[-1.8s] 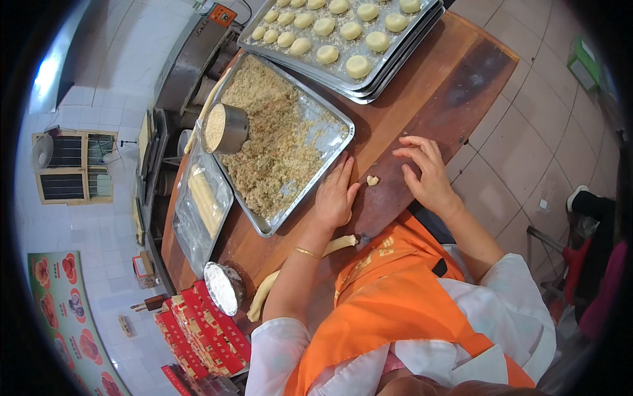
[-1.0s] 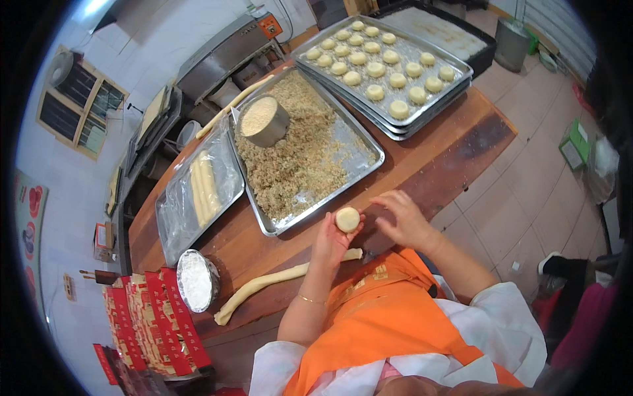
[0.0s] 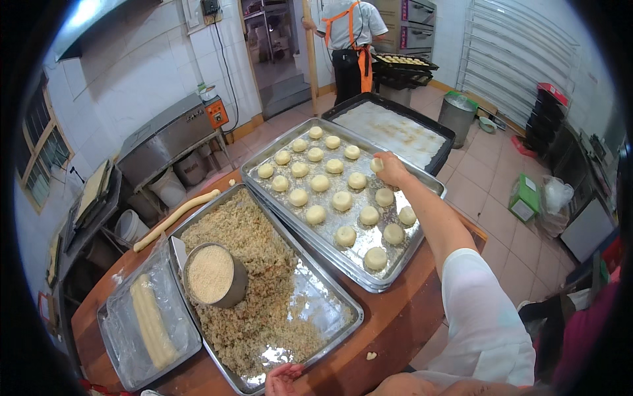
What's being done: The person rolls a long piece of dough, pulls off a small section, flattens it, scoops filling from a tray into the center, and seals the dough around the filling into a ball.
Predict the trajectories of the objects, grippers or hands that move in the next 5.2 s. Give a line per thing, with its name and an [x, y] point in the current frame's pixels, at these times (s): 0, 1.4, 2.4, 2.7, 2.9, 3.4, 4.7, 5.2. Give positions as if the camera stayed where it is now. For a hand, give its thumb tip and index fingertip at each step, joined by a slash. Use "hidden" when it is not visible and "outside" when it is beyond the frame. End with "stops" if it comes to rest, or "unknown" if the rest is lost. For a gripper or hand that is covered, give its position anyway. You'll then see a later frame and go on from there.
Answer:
left hand: [302, 377]/[297, 371] outside [335, 391]/[328, 378] [330, 373]/[326, 368] [327, 375]/[323, 369] outside outside [349, 394]/[341, 387]
right hand: [380, 174]/[378, 156] outside/[331, 388] [340, 391]/[335, 384] [362, 357]/[361, 350] [358, 361]/[355, 355] outside/[314, 395] outside outside/[344, 393]

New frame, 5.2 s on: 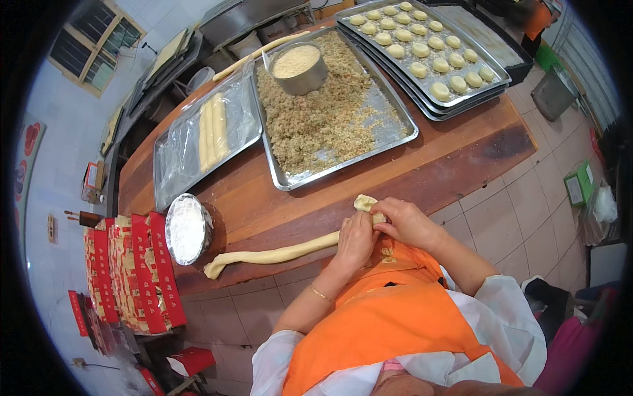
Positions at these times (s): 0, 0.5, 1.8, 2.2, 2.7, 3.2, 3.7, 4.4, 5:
pale dough piece for a bun: [365, 203] [368, 204] hidden [387, 203] [394, 199] [386, 196] [358, 187] [327, 192] [327, 188]
lump of brown filling: hidden hidden hidden hidden hidden hidden hidden [348, 140] [343, 125]
left hand: [376, 228]/[373, 214] [376, 227]/[375, 218] [406, 189]/[415, 160] [409, 178]/[412, 151] [408, 182]/[410, 156] [380, 186]/[384, 177] [348, 187]/[351, 177] [324, 195]/[331, 176] [320, 190]/[326, 170]
right hand: [377, 226]/[375, 212] [381, 211]/[375, 206] [436, 187]/[439, 170] [449, 166]/[450, 148] [440, 236]/[446, 235] [463, 237]/[465, 234] [385, 144]/[386, 134] [348, 151]/[342, 132] [334, 128]/[334, 127]

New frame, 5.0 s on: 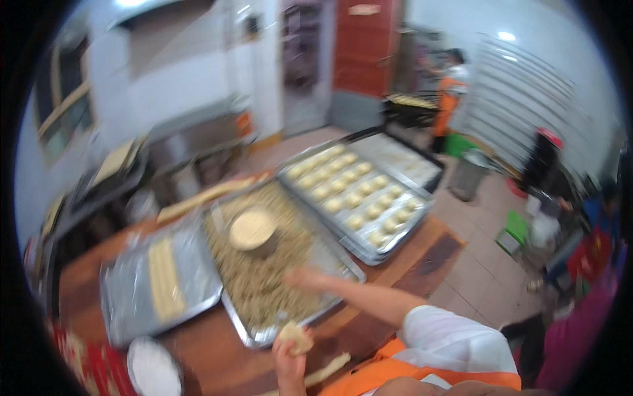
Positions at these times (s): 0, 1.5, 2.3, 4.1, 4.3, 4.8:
pale dough piece for a bun: [295, 339] [291, 329] [291, 316] [290, 302] [288, 299] [291, 296]
lump of brown filling: [294, 278] [300, 265] [306, 265] [290, 302] stops
left hand: [291, 342]/[290, 323] [278, 325]/[289, 317] [282, 312]/[287, 300] [268, 290]/[282, 286] [265, 286]/[276, 287] [271, 289]/[282, 283]
right hand: [287, 282]/[284, 281] [302, 244]/[291, 254] [310, 248]/[299, 257] [294, 294]/[289, 286] [292, 288]/[281, 264] [291, 297]/[278, 280]

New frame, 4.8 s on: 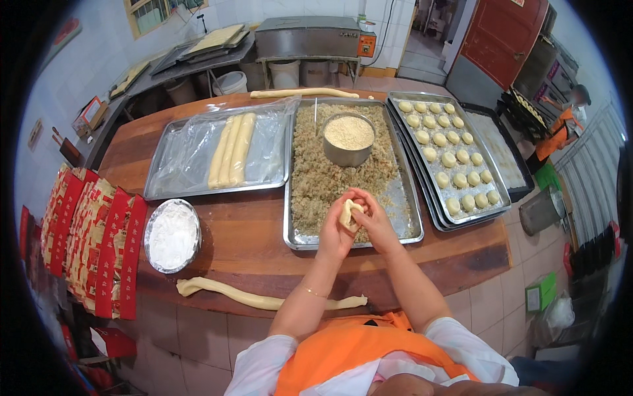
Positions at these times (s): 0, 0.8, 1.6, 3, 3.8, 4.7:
pale dough piece for a bun: [350, 214] [337, 213] [351, 228] [360, 257] [363, 266] [356, 271]
left hand: [336, 198]/[349, 197] [322, 198]/[338, 199] [336, 212]/[354, 205] [338, 247]/[369, 235] [341, 261]/[368, 248] [340, 268]/[367, 252]
right hand: [350, 215]/[347, 193] [358, 204]/[361, 202] [339, 246]/[336, 207] [359, 249]/[339, 243] [360, 260]/[333, 254] [365, 263]/[330, 256]

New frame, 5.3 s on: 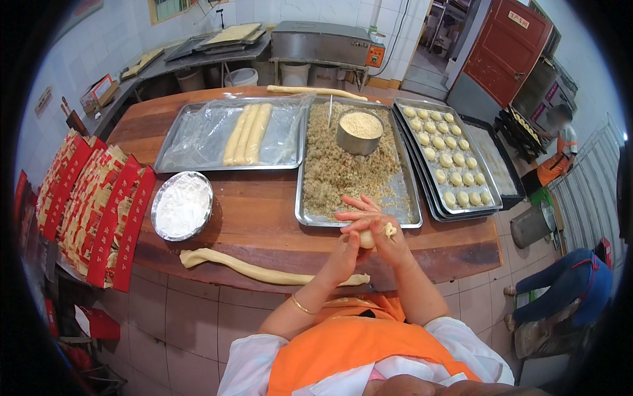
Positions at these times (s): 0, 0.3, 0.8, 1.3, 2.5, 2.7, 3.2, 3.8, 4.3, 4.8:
pale dough piece for a bun: [368, 238] [359, 230] [351, 232] [353, 239] [325, 257] [322, 255] [323, 253] [324, 254] [331, 258] [331, 253]
small dough scrap: [391, 231] [375, 224] hidden hidden hidden [370, 256] stops
left hand: [361, 234]/[371, 225] [347, 222]/[359, 219] [338, 222]/[355, 221] [341, 223]/[360, 229] [328, 267]/[330, 251] [324, 264]/[326, 249] [319, 261]/[319, 241] [316, 221]/[305, 198] [321, 227]/[320, 202] [285, 223]/[287, 214]
right hand: [377, 221]/[345, 224] [362, 227]/[365, 217] [368, 234]/[370, 228] [367, 242]/[367, 239] [367, 266]/[363, 258] [375, 260]/[375, 251] [326, 266]/[328, 246] [331, 263]/[334, 244] [360, 251]/[368, 233] [372, 259]/[378, 244]

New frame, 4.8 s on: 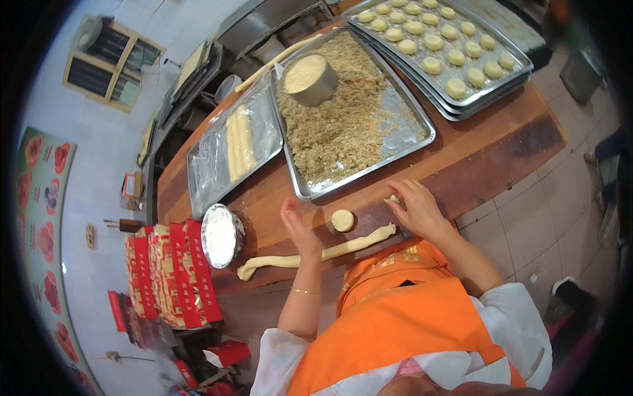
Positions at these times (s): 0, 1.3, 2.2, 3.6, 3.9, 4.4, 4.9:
pale dough piece for a bun: [342, 220] [348, 220] [347, 219] [472, 171] [478, 164] [551, 177] [565, 211]
left hand: [293, 210]/[296, 198] [341, 232]/[341, 216] [355, 214]/[341, 193] [372, 251]/[367, 238] [376, 246]/[372, 227] [475, 189]/[483, 156] [526, 187]/[534, 155]
right hand: [393, 204]/[390, 185] [359, 230]/[345, 208] [391, 202]/[381, 180] [469, 182]/[477, 158] [474, 173]/[485, 152] [542, 183]/[557, 169] [557, 218]/[573, 204]

